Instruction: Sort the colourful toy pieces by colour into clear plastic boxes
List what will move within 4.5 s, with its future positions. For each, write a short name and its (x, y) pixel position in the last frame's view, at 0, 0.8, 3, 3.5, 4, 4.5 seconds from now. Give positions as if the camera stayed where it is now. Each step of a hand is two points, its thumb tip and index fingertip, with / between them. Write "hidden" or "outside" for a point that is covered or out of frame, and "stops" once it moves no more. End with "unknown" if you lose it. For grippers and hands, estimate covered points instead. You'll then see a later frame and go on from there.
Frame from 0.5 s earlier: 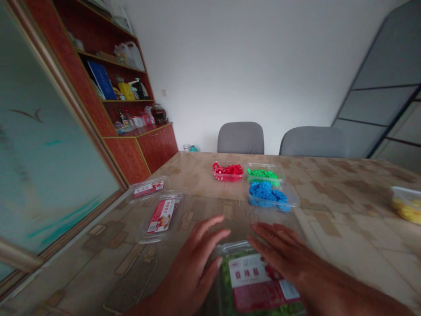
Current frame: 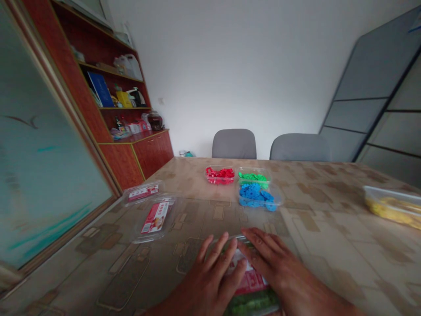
lidded clear box of dark green pieces: (250, 277) (252, 266) hidden (386, 225) stops
left hand: (238, 300)/(245, 264) (236, 283)/(246, 264) unknown
right hand: outside/(240, 246) (270, 275)/(261, 234) unknown

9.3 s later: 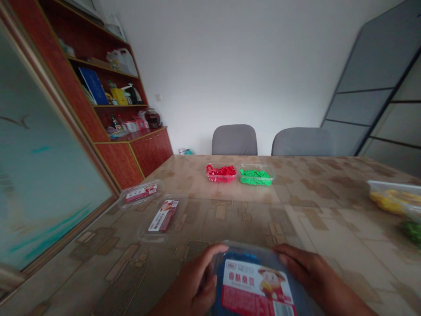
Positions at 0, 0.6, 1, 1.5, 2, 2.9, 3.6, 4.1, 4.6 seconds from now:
clear box of blue pieces: (258, 288) (257, 285) (257, 286) (260, 291) (261, 290) (251, 272) stops
clear lid with red and white label: (257, 284) (257, 282) (257, 284) (259, 286) (260, 286) (249, 263) stops
left hand: (217, 281)/(225, 249) (224, 244)/(223, 247) (224, 243)/(221, 250) (222, 245)/(220, 256) (224, 247)/(221, 259) (217, 233)/(216, 238) (222, 259)/(216, 244) (220, 257)/(218, 246) (221, 257)/(217, 240)
right hand: (277, 256)/(269, 266) (274, 249)/(268, 261) (276, 239)/(276, 262) (272, 241)/(277, 258) (271, 239)/(276, 257) (279, 244)/(268, 250) (279, 243)/(263, 241) (282, 247)/(269, 237) (287, 260)/(271, 236)

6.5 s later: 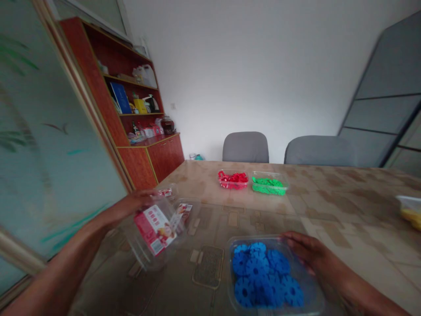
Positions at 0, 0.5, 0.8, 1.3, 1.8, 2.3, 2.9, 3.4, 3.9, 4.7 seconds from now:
clear lid with red and white label: (155, 229) (133, 259) stops
clear lid with maroon and white label: (182, 215) (182, 215) (183, 217) (189, 211) (240, 214) (261, 252) (262, 247) (279, 293) (269, 266) (268, 267)
right hand: (284, 240)/(277, 242) (283, 239)/(277, 243) (285, 239)/(277, 243) (286, 238)/(278, 242) (295, 246)/(277, 230) (299, 244)/(283, 237) (299, 250)/(289, 249) (297, 256)/(284, 249) (298, 246)/(287, 234) (285, 229)/(283, 250)

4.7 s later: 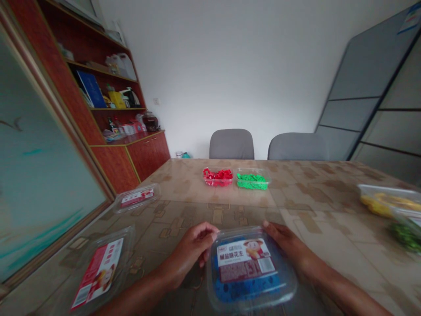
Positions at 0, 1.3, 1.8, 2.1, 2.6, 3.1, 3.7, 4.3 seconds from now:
clear box of blue pieces: (250, 271) (251, 277) (251, 272) (252, 271) (266, 248) (325, 205) (328, 200) (331, 199)
clear lid with maroon and white label: (246, 261) (248, 268) (247, 263) (248, 263) (263, 236) (325, 199) (329, 194) (330, 193)
left hand: (218, 233)/(218, 238) outside/(245, 252) (243, 312)/(245, 250) (232, 298)/(240, 248) (251, 270)/(255, 226) (326, 218)/(314, 196) (305, 229)/(304, 208) (246, 191)/(247, 177)
right hand: (263, 222)/(263, 242) (274, 265)/(267, 245) (275, 261)/(265, 244) (274, 295)/(260, 239) (300, 268)/(266, 231) (349, 213)/(328, 198) (349, 213)/(338, 195) (263, 192)/(261, 177)

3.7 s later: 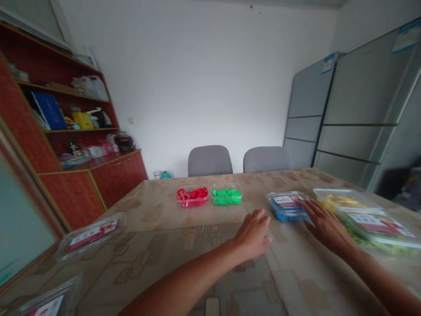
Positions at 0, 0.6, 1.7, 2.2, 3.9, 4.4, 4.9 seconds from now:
clear lid with red and white label: (47, 304) (47, 304) (47, 304) (47, 304) (90, 290) (155, 293) (211, 296)
clear box of bright green pieces: (227, 196) (227, 196) (227, 200) (230, 275) outside stops
left hand: (272, 240)/(270, 218) (220, 208)/(221, 193) (221, 212)/(221, 189) (220, 310)/(224, 243) (68, 300)/(85, 264) unknown
right hand: (307, 217)/(298, 201) (236, 206)/(233, 191) (233, 212)/(229, 185) (242, 309)/(229, 240) (239, 273)/(229, 251) (234, 256)/(227, 244) (247, 274)/(240, 251)

